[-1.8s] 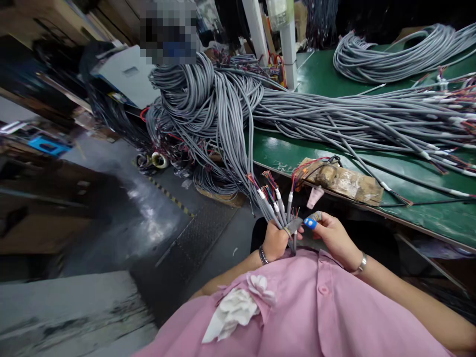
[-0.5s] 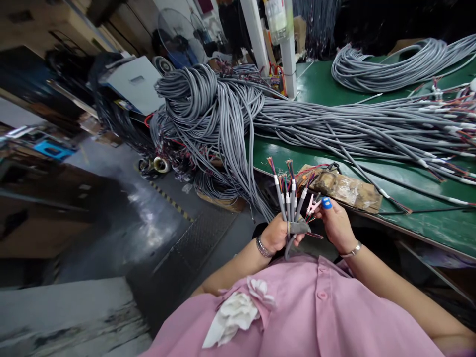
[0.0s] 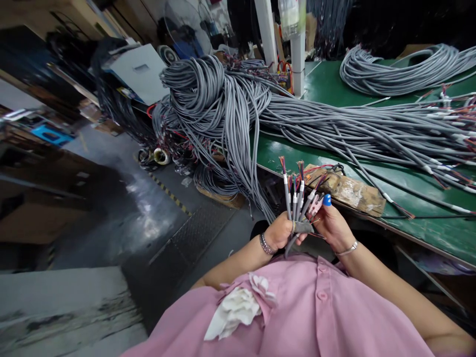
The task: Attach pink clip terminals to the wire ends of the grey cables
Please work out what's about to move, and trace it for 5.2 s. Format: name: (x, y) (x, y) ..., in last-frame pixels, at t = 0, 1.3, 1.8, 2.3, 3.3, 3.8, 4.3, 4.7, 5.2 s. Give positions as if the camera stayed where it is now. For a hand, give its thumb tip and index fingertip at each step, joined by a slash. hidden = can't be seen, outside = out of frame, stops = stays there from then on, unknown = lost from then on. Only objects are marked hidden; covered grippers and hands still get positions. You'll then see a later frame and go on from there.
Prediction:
bunch of grey cables with stripped ends: (295, 211) (291, 212) (291, 210) (289, 212) (284, 215) (283, 218) (283, 218) stops

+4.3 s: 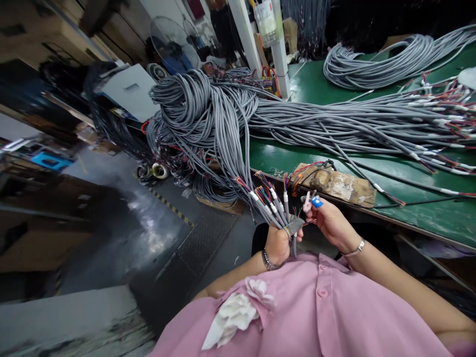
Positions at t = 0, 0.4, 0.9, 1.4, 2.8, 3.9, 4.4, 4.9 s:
left hand: (300, 220)/(300, 226) (300, 220)/(301, 227) (304, 221)/(303, 229) (300, 223)/(300, 229) (302, 219)/(302, 225) (299, 228)/(299, 237) (298, 229)/(296, 240) (297, 229)/(295, 240)
right hand: (313, 200)/(308, 206) (315, 198)/(308, 206) (313, 197)/(309, 201) (321, 195)/(311, 205) (314, 197)/(311, 203) (307, 225)/(306, 224) (303, 228)/(305, 228) (317, 217)/(318, 217)

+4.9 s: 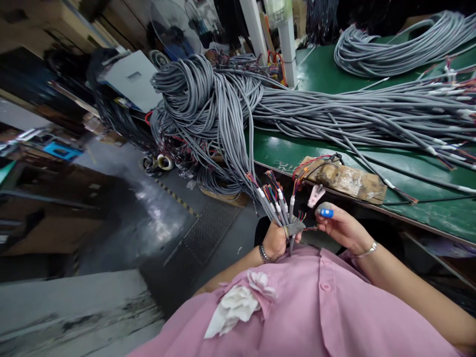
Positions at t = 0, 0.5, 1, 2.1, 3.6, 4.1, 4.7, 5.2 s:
bunch of grey cables with stripped ends: (281, 216) (286, 217) (287, 216) (281, 214) (282, 213) (285, 216) (285, 214) (291, 218)
left hand: (301, 224)/(299, 235) (305, 226)/(302, 236) (307, 225)/(302, 234) (299, 218)/(299, 227) (303, 220)/(300, 227) (304, 224)/(303, 233) (304, 221)/(304, 225) (309, 229)/(307, 235)
right hand: (322, 212)/(324, 212) (309, 222)/(313, 224) (310, 224)/(311, 224) (309, 219)/(311, 220) (326, 197)/(320, 205) (313, 224)/(310, 224) (316, 212)/(314, 215) (305, 220)/(307, 224)

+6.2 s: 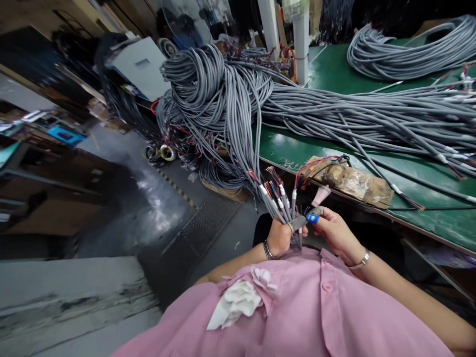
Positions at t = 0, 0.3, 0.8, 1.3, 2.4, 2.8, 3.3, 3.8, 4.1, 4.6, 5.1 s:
bunch of grey cables with stripped ends: (284, 212) (284, 212) (286, 212) (286, 213) (292, 205) (294, 203) (294, 206) (287, 210) (290, 209) (290, 208) (297, 218)
left hand: (304, 218)/(304, 223) (303, 217)/(304, 221) (306, 220)/(305, 224) (306, 220)/(305, 223) (310, 217)/(307, 220) (310, 216)/(309, 222) (312, 217)/(308, 226) (309, 216)/(311, 227) (312, 215)/(314, 221) (310, 215)/(311, 223) (318, 232)/(313, 238)
right hand: (309, 217)/(313, 220) (310, 217)/(314, 221) (308, 216)/(308, 220) (310, 216)/(313, 221) (328, 192)/(323, 201) (334, 190)/(318, 200) (336, 189)/(323, 199) (330, 193)/(319, 200) (330, 190)/(315, 197) (338, 188)/(319, 200) (312, 220)/(312, 225)

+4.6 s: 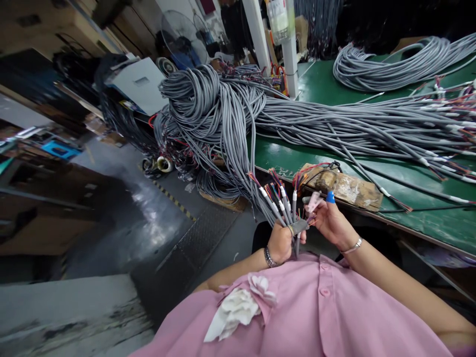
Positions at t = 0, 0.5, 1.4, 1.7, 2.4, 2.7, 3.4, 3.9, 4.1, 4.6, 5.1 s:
bunch of grey cables with stripped ends: (285, 215) (292, 224) (285, 221) (283, 219) (288, 222) (289, 221) (289, 222) (287, 212) (287, 211) (291, 212) (284, 214)
left hand: (305, 221)/(306, 228) (313, 237)/(309, 244) (305, 228)/(304, 238) (302, 225)/(303, 233) (307, 230)/(304, 238) (307, 231)/(305, 240) (307, 233)/(304, 240) (306, 220)/(305, 227) (306, 221)/(305, 227) (309, 221)/(308, 227) (304, 220)/(304, 228)
right hand: (330, 194)/(312, 206) (306, 226)/(307, 231) (306, 225)/(310, 229) (308, 225)/(312, 229) (305, 224)/(305, 225) (305, 224)/(308, 226) (316, 213)/(321, 218) (319, 198)/(313, 208) (319, 198)/(313, 208) (323, 195)/(314, 206) (320, 199)/(314, 205)

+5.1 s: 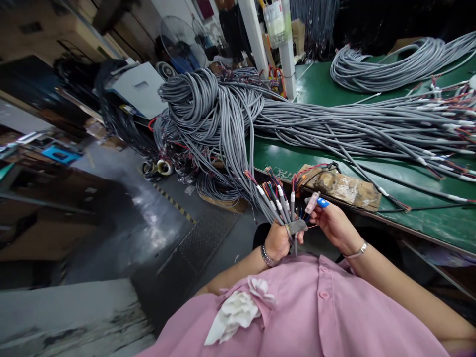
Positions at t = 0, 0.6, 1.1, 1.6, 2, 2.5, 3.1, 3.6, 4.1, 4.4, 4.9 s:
bunch of grey cables with stripped ends: (283, 215) (285, 212) (286, 214) (280, 215) (281, 214) (283, 215) (289, 224) (281, 217) (287, 215) (288, 215) (285, 218)
left hand: (303, 221)/(303, 229) (304, 218)/(304, 224) (304, 221)/(304, 229) (300, 219)/(302, 227) (301, 218)/(302, 227) (302, 219)/(305, 225) (308, 232)/(306, 242) (301, 221)/(304, 230) (307, 219)/(308, 227) (308, 220)/(308, 232) (305, 222)/(306, 232)
right hand: (319, 200)/(312, 206) (323, 197)/(309, 207) (325, 194)/(311, 203) (319, 199)/(312, 206) (323, 197)/(311, 205) (323, 194)/(312, 200) (306, 225)/(308, 227) (323, 200)/(313, 210) (319, 198)/(314, 208) (319, 198)/(313, 205) (327, 198)/(314, 209)

